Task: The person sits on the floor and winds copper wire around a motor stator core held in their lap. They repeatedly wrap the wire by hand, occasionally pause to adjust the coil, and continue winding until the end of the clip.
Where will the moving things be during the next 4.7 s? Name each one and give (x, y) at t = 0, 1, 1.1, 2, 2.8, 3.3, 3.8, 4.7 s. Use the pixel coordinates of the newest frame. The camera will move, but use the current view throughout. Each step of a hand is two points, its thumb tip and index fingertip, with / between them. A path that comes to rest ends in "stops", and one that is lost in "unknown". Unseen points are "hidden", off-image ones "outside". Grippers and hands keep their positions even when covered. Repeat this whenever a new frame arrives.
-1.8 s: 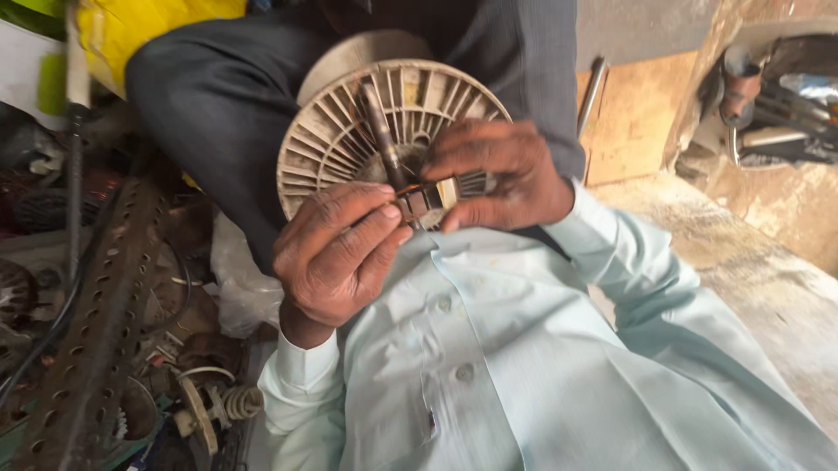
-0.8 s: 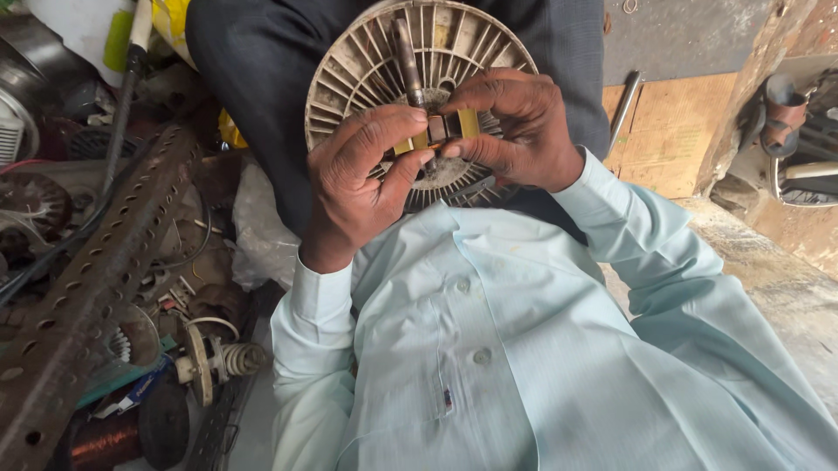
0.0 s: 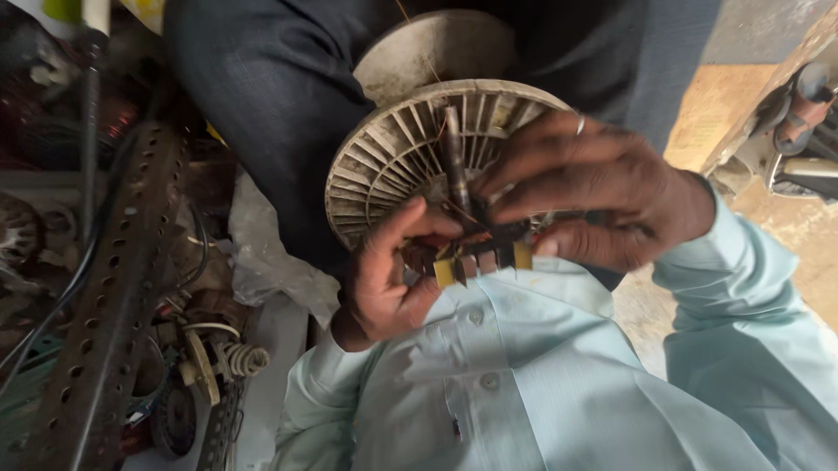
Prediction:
motor stator core with shaft: (474, 254) (499, 301) (521, 310) (483, 273) (479, 240) (483, 256) (478, 259) (476, 252)
thin copper wire: (458, 213) (493, 227) (492, 230) (490, 257) (483, 237) (495, 237) (493, 267) (490, 269)
left hand: (451, 271)/(415, 203) (508, 349)/(484, 335) (512, 307)/(489, 297) (445, 290)/(428, 240) (437, 247)/(437, 241) (427, 253)/(434, 230) (434, 259)/(445, 258) (430, 262)/(441, 262)
right hand: (538, 255)/(504, 216) (528, 210)/(524, 204) (532, 167)/(530, 156) (565, 206)/(596, 170) (529, 240)/(532, 228) (558, 270)/(529, 222) (525, 263)/(501, 248) (541, 208)/(543, 193)

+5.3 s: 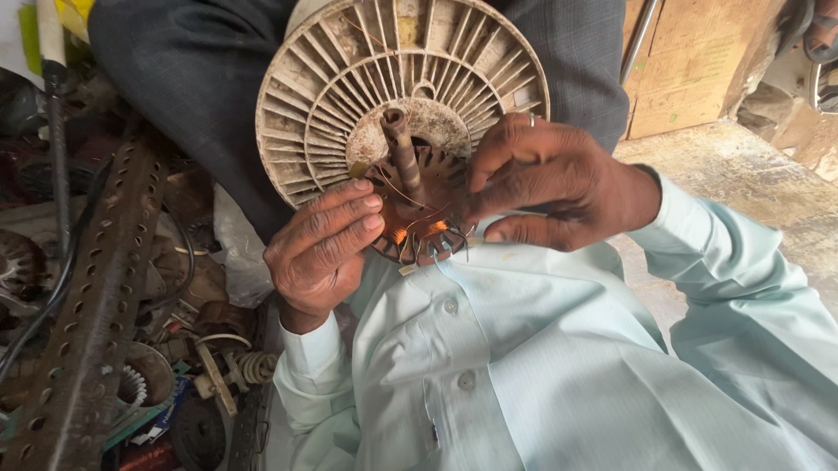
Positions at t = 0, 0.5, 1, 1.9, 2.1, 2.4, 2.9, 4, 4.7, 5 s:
motor stator core with shaft: (419, 204) (422, 208) (422, 212) (434, 224) (436, 222) (438, 224) (423, 210) (397, 226) stops
thin copper wire: (422, 213) (422, 212) (424, 215) (432, 198) (416, 172) (444, 189) (419, 183) (401, 195) (398, 213) (397, 222)
left hand: (377, 220)/(377, 217) (371, 219)/(379, 217) (407, 283)/(396, 211) (433, 336)/(405, 197) (441, 356)/(429, 193) (432, 338)/(413, 166) (420, 242)/(366, 168) (422, 83)/(382, 82) (406, 209)/(394, 200) (363, 162)/(364, 139)
right hand: (492, 243)/(471, 217) (482, 260)/(440, 202) (476, 237)/(441, 203) (484, 238)/(452, 198) (480, 239)/(446, 192) (490, 234)/(460, 197) (475, 202)/(455, 155) (414, 54)/(424, 32) (413, 20)/outside (464, 271)/(444, 263)

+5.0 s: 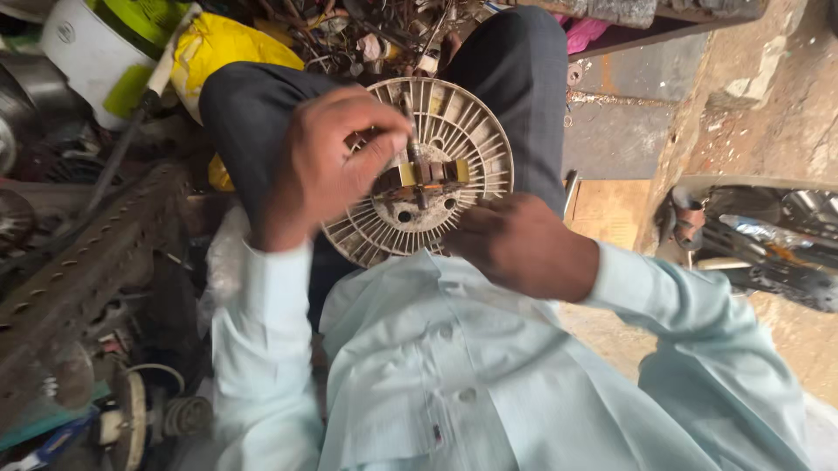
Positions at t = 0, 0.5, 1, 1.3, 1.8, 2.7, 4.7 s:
thin copper wire: (426, 188) (410, 184) (424, 190) (477, 145) (496, 143) (421, 191) hidden
left hand: (417, 134)/(419, 123) (417, 123)/(411, 111) (427, 137)/(417, 123) (444, 203)/(443, 196) (447, 197)/(446, 185) (432, 138)/(424, 123) (384, 232)/(384, 218)
right hand: (461, 255)/(447, 245) (453, 181)/(458, 158) (441, 119)/(441, 117) (479, 156)/(482, 145) (533, 166)/(522, 150) (455, 162)/(458, 135) (448, 234)/(442, 220)

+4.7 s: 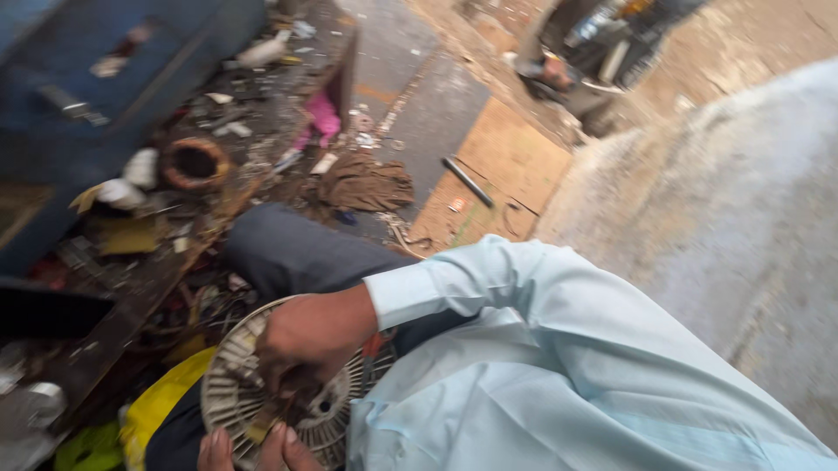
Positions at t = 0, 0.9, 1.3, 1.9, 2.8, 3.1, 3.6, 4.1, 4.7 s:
thin copper wire: hidden hidden (270, 387) (276, 384) (267, 392) (263, 395) (280, 373) (244, 341) (214, 391)
left hand: (281, 433)/(269, 427) (294, 410)/(286, 388) (211, 385)/(207, 387) (197, 419)/(197, 421) (241, 412)/(196, 406) (221, 353)/(205, 364) (199, 389)/(196, 390) (261, 401)/(257, 404) (200, 383)/(201, 374)
right hand: (293, 400)/(281, 397) (328, 370)/(300, 367) (194, 333)/(192, 325) (208, 332)/(200, 328) (327, 344)/(301, 353) (206, 355)/(200, 348) (218, 325)/(208, 330) (251, 340)/(248, 335) (218, 386)/(214, 382)

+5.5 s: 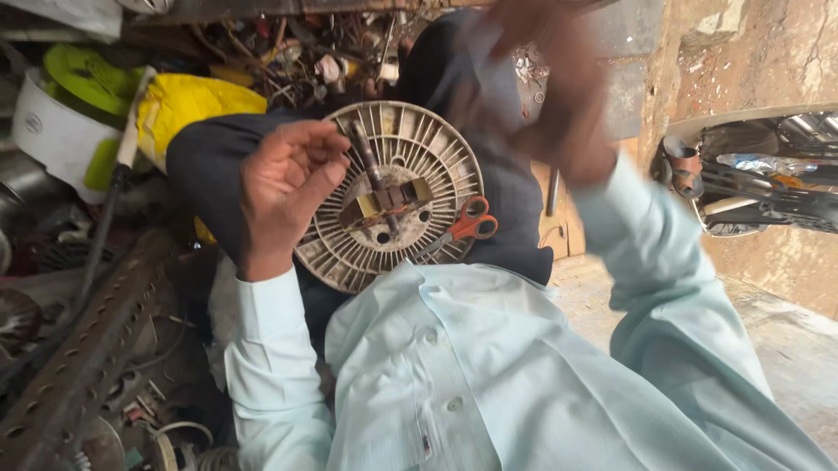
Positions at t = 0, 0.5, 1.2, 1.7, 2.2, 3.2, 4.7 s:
motor stator core with shaft: (389, 200) (389, 200) (389, 200) (406, 197) (395, 178) (358, 167) hidden
thin copper wire: (373, 196) (366, 191) (374, 187) (385, 190) (398, 193) (368, 177) (458, 174)
left hand: (336, 166)/(328, 133) (328, 160)/(324, 138) (343, 161)/(339, 142) (344, 179)/(308, 131) (368, 208)/(350, 188) (368, 205)/(378, 188) (395, 216)/(382, 197)
right hand: (477, 94)/(492, 60) outside outside (430, 201)/(392, 181) (423, 168)/(370, 139) (432, 241)/(417, 222) (477, 164)/(471, 142)

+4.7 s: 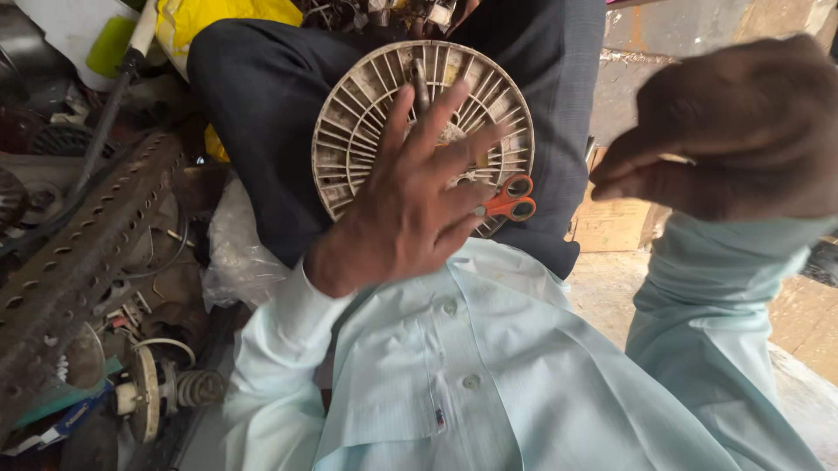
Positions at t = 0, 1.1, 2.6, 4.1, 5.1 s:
thin copper wire: (576, 194) (450, 163) (487, 114) (435, 179) (459, 159)
left hand: (477, 213)/(469, 191) (436, 171)/(403, 91) (450, 118)/(444, 112) (446, 118)/(428, 111) (449, 171)/(447, 160)
right hand: (599, 187)/(605, 164) (476, 177)/(477, 111) (543, 118)/(546, 94) unknown

